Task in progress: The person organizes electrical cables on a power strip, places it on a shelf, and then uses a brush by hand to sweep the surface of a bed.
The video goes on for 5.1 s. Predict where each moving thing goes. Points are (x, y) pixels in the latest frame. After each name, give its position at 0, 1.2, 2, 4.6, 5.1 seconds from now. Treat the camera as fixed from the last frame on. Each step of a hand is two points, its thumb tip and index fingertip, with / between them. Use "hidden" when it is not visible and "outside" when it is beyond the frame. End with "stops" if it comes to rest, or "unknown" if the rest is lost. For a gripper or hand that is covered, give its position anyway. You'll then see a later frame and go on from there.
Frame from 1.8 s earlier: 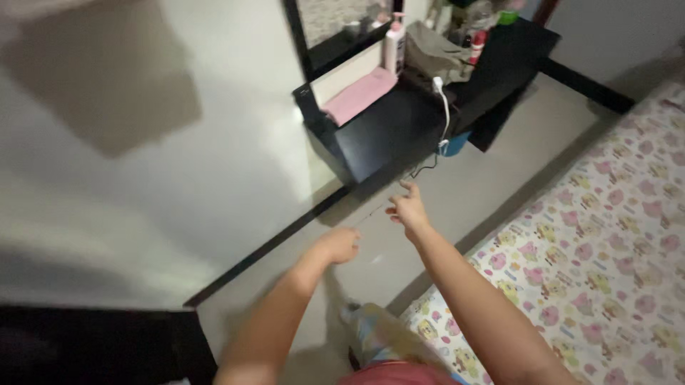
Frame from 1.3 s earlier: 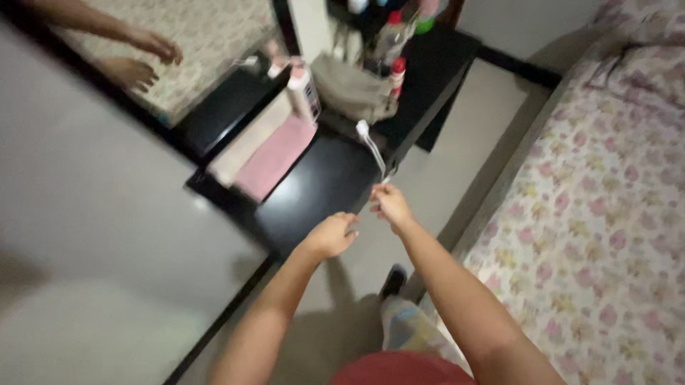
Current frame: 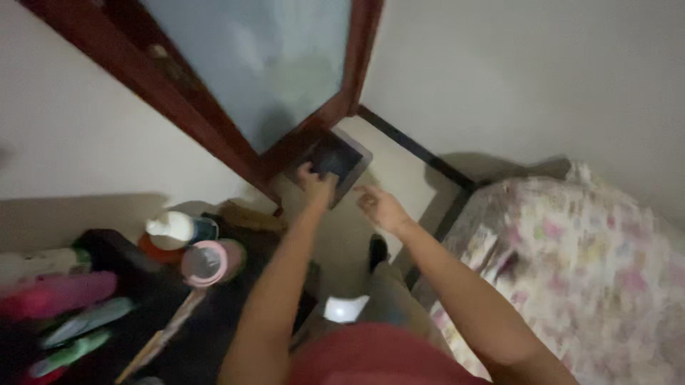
left hand: (330, 178)/(308, 167) outside outside outside outside
right hand: (363, 204)/(356, 188) outside outside outside outside

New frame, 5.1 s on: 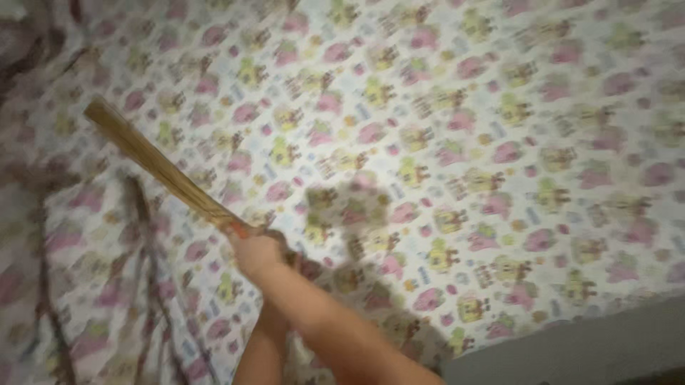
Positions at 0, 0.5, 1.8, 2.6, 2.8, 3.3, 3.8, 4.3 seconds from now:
straw stick broom with orange handle: (180, 184) (575, 40) outside hidden hidden outside outside outside
left hand: (308, 262)/(281, 246) (286, 274)/(259, 254) (520, 205)/(507, 179) outside outside outside outside outside/(430, 2)
right hand: (248, 254)/(234, 230) (515, 152)/(527, 111) (532, 274)/(564, 245) outside outside outside outside outside

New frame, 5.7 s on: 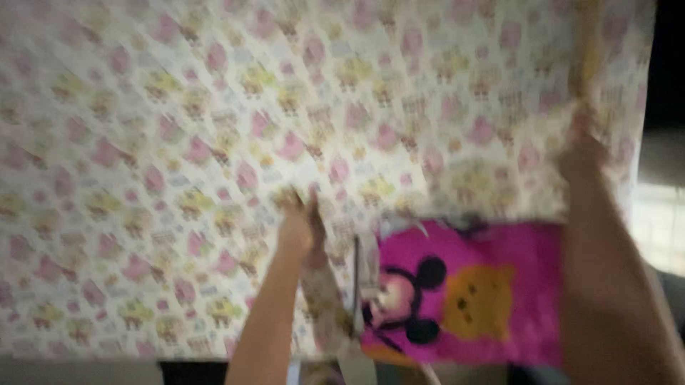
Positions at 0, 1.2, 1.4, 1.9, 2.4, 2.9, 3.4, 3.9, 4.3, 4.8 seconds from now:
straw stick broom with orange handle: hidden (107, 143) (96, 145) (75, 215) (569, 51) outside outside outside outside outside
left hand: (316, 217)/(313, 185) outside outside (94, 277)/(37, 267) (420, 207)/(402, 177) (504, 194)/(479, 192) (147, 230)/(201, 202) outside outside outside

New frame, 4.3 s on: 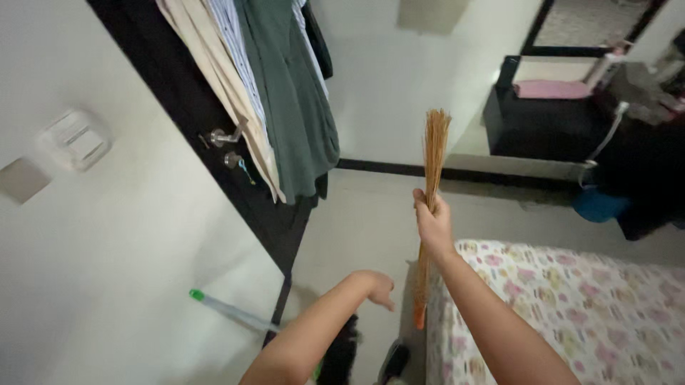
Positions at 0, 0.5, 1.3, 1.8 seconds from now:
straw stick broom with orange handle: (428, 219) (437, 127) (588, 128) outside
left hand: (392, 307)/(389, 284) (429, 125)/(427, 100) (595, 132)/(596, 136) outside
right hand: (418, 194)/(416, 203) (434, 118)/(432, 122) (609, 112)/(626, 111) outside

